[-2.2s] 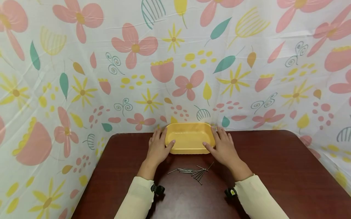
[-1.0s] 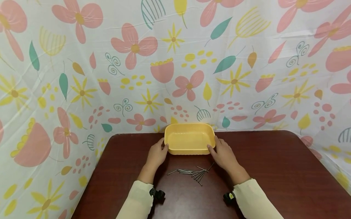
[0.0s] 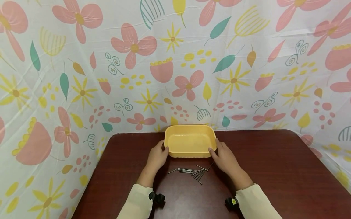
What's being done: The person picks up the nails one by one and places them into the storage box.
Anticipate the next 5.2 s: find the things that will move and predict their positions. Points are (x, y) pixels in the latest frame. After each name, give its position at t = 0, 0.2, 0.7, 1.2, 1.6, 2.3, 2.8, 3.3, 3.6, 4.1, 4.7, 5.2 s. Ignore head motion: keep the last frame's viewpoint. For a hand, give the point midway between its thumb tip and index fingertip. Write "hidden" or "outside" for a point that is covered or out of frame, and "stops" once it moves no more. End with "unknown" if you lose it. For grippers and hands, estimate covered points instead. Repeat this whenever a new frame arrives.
right hand: (219, 143) (219, 143) (220, 142) (215, 147) (212, 157) (210, 166) (210, 169) (211, 170) (211, 171) (211, 171) (210, 169) (210, 167)

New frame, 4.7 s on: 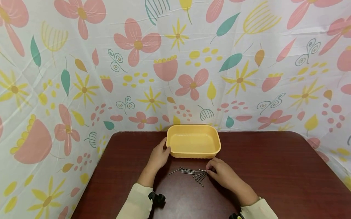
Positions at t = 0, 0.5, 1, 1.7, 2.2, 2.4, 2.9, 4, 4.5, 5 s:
thin metal nail: (201, 171) (201, 168) (201, 162) (205, 151) (207, 146) (207, 145) (207, 144) hidden hidden hidden
right hand: (213, 171) (213, 169) (213, 164) (217, 154) (218, 149) (219, 148) (219, 147) (217, 145) (218, 149) (217, 154)

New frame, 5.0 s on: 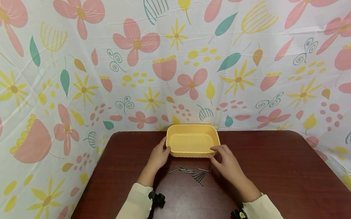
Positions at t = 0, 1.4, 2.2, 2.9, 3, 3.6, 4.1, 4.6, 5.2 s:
right hand: (216, 153) (215, 170) (215, 173) (216, 172) (216, 172) (216, 172) (216, 172) (216, 170) (216, 167)

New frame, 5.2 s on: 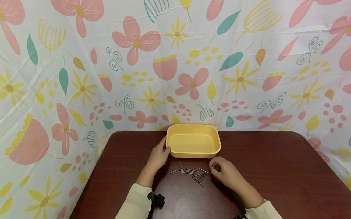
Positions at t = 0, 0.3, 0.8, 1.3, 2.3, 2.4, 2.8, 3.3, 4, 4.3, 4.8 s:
thin metal nail: (206, 168) (205, 166) (205, 163) (204, 159) (205, 144) (205, 143) (206, 142) (199, 140) stops
right hand: (216, 168) (217, 166) (217, 162) (215, 158) (217, 145) (217, 144) (217, 143) (215, 140) (215, 142) (215, 146) (214, 153)

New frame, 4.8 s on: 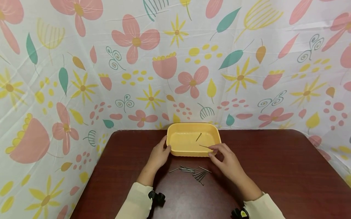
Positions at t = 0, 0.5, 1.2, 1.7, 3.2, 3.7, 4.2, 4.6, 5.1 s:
thin metal nail: (205, 170) (205, 170) (205, 170) (205, 170) (204, 169) (204, 167) (202, 163) (203, 157) (203, 146)
right hand: (215, 152) (213, 161) (215, 169) (216, 172) (217, 172) (216, 170) (214, 166) (214, 160) (215, 150)

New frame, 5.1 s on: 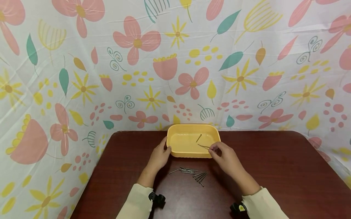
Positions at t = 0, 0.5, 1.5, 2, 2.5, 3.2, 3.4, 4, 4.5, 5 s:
right hand: (215, 151) (216, 146) (213, 140) (213, 144) (212, 148) (208, 158) (206, 162) (209, 169) (209, 174) (210, 175)

